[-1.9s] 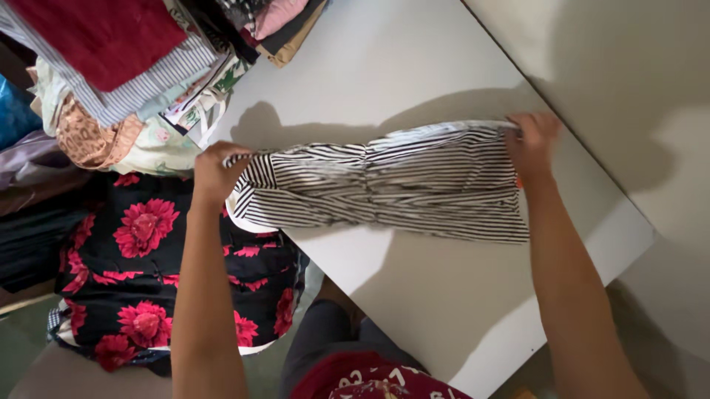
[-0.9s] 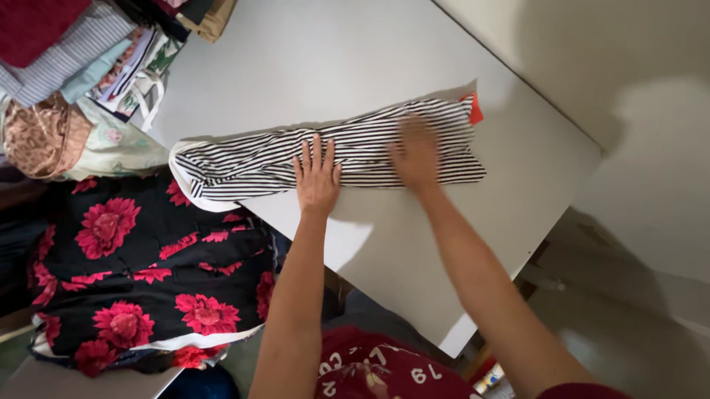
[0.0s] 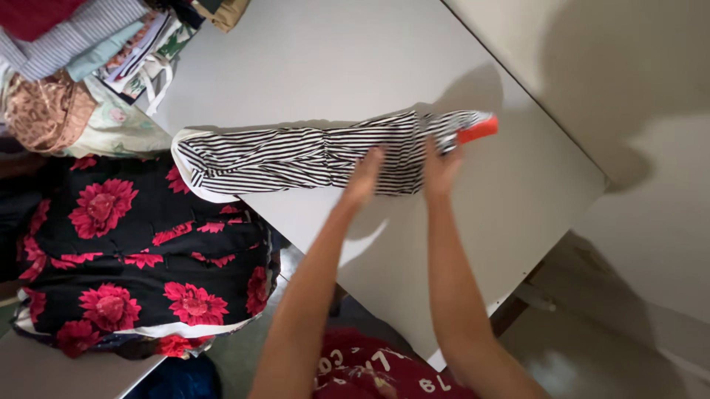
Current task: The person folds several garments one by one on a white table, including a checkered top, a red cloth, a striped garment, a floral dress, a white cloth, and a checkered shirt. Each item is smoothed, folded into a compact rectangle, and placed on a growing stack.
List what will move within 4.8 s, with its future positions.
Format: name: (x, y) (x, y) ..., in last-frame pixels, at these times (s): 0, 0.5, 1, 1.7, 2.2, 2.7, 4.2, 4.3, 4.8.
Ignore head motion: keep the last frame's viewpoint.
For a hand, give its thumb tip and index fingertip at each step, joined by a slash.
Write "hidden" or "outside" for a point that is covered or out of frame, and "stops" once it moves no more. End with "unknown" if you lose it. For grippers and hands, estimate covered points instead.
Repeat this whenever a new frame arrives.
striped garment with orange panel: (327, 158) (305, 161) (309, 162) (301, 163) (300, 160) (378, 168) (290, 164) (249, 169) (229, 158)
left hand: (388, 160)/(387, 143) (341, 154)/(335, 144) (355, 190)/(338, 169) (328, 178)/(324, 172) (373, 164)/(363, 132) (374, 168)/(373, 147) (248, 146)/(283, 155) (215, 147)/(264, 156) (227, 172)/(237, 156)
right hand: (430, 138)/(440, 129) (392, 171)/(398, 158) (376, 179)/(373, 151) (375, 172)/(377, 161) (390, 157)/(400, 153) (462, 162)/(462, 153) (322, 170)/(327, 157) (298, 201)/(287, 189) (276, 186)/(270, 171)

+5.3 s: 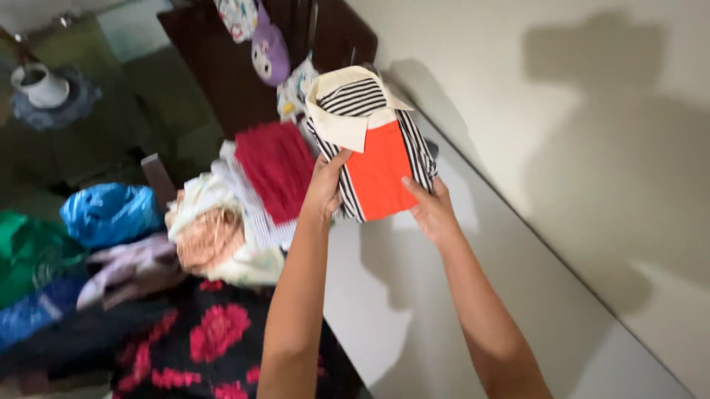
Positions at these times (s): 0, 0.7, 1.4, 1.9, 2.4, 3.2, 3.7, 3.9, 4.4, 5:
striped garment with orange panel: (372, 146) (377, 114) (333, 117) (300, 120) hidden hidden hidden hidden hidden hidden
black dress with red flowers: (205, 344) (205, 344) (205, 344) (237, 319) (245, 296) (315, 307) (457, 336) (507, 355) (455, 302) (463, 259)
left hand: (349, 151)/(352, 139) (360, 117)/(349, 111) (295, 244)/(288, 229) (200, 392)/(186, 392) (228, 365)/(234, 370) (220, 349)/(221, 346) (405, 344)/(421, 330) (457, 369)/(461, 350) (394, 228)/(394, 231) (386, 256)/(369, 238)
right hand: (407, 182)/(409, 169) (412, 130)/(422, 127) (368, 198)/(367, 188) (261, 325)/(258, 322) (235, 394)/(227, 362) (360, 312)/(357, 292) (574, 322)/(554, 297) (621, 344)/(598, 318) (596, 263)/(587, 257) (561, 267)/(574, 262)

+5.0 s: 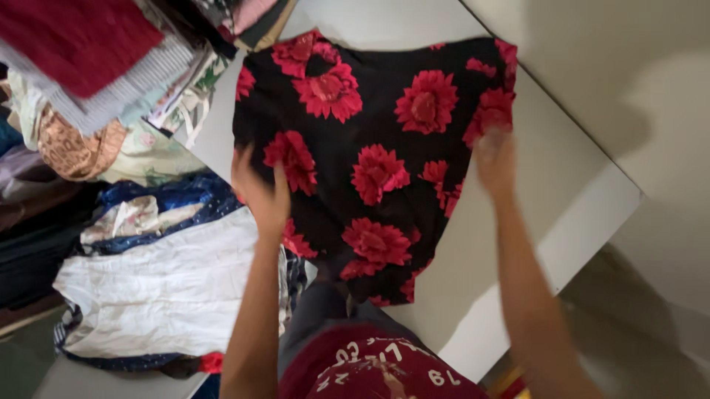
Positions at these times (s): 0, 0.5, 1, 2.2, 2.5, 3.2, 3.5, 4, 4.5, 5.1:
black dress with red flowers: (366, 155) (343, 145) (331, 157) (349, 154) (352, 149) (359, 147) (358, 145) (345, 146) (344, 154) (353, 156)
left hand: (278, 170)/(250, 153) (279, 230)/(277, 227) (234, 232)/(241, 221) (284, 217)/(243, 206) (351, 196)/(324, 168) (356, 197)/(332, 167) (352, 190)/(326, 161) (351, 239)/(359, 224) (297, 243)/(300, 222) (244, 204)/(251, 201)
right hand: (479, 140)/(493, 131) (432, 193)/(433, 191) (445, 196)/(471, 192) (464, 206)/(468, 193) (461, 124)/(484, 122) (475, 110)/(482, 111) (477, 187)/(495, 175) (463, 233)/(461, 215) (442, 240)/(426, 221) (484, 214)/(476, 206)

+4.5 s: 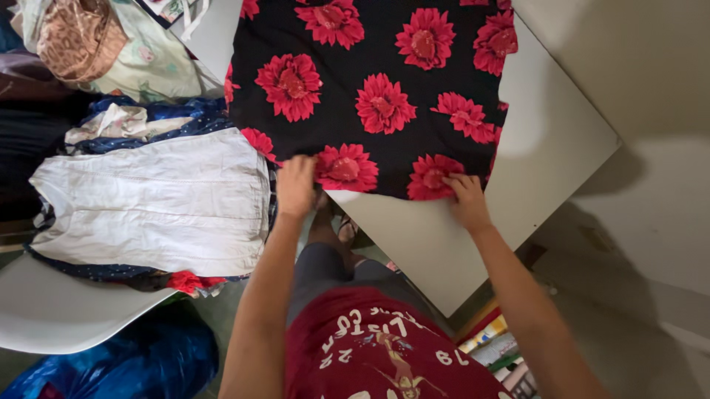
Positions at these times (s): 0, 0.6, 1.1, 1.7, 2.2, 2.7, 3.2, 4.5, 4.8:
black dress with red flowers: (372, 94) (379, 100) (384, 73) (399, 74) (403, 85) (404, 88) (384, 92) (344, 89) (345, 93)
left hand: (310, 181)/(316, 161) (261, 135)/(268, 133) (282, 111)/(256, 101) (304, 51)/(299, 34) (320, 14)/(320, 9) (278, 88)/(282, 80) (355, 110)/(342, 77) (357, 84)/(374, 89) (373, 111)/(353, 87)
right hand: (455, 200)/(443, 178) (500, 181)/(494, 172) (487, 140)/(505, 150) (517, 60)/(524, 47) (524, 27)/outside (527, 112)/(529, 99) (407, 119)/(420, 89) (395, 114)/(408, 94) (443, 121)/(456, 116)

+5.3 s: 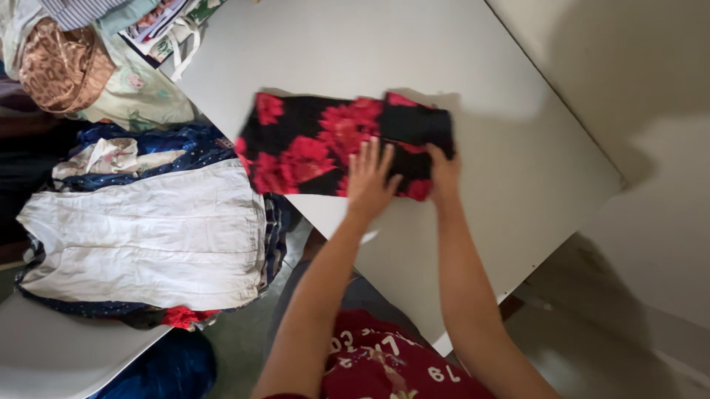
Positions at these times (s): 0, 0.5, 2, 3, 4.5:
black dress with red flowers: (346, 146) (361, 154) (313, 212) outside hidden
left hand: (400, 178)/(388, 145) (298, 131)/(318, 133) (291, 217)/(304, 216) outside (140, 26)/(134, 5)
right hand: (428, 146)/(434, 136) (386, 142)/(402, 125) (333, 281)/(323, 247) outside outside

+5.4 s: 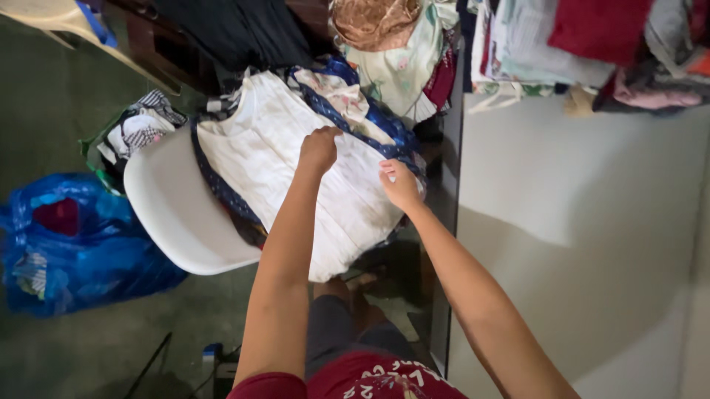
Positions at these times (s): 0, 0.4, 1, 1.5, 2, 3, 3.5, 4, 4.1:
white sleeveless top: (302, 177) (308, 180) (326, 200) (507, 204) outside (564, 269) (560, 252) (569, 258) (564, 258)
left hand: (329, 143)/(340, 133) (343, 142)/(344, 142) (299, 165)/(307, 155) (404, 170)/(399, 152) (598, 167)/(641, 161) (435, 215)/(431, 209) (456, 181)/(446, 180) (493, 158)/(507, 139) (500, 158)/(513, 137)
right hand: (380, 172)/(381, 164) (386, 179)/(392, 171) (392, 203)/(403, 186) (589, 229)/(596, 217) outside outside/(603, 398) (624, 339)/(623, 353) (666, 316)/(680, 310) (666, 303)/(681, 293)

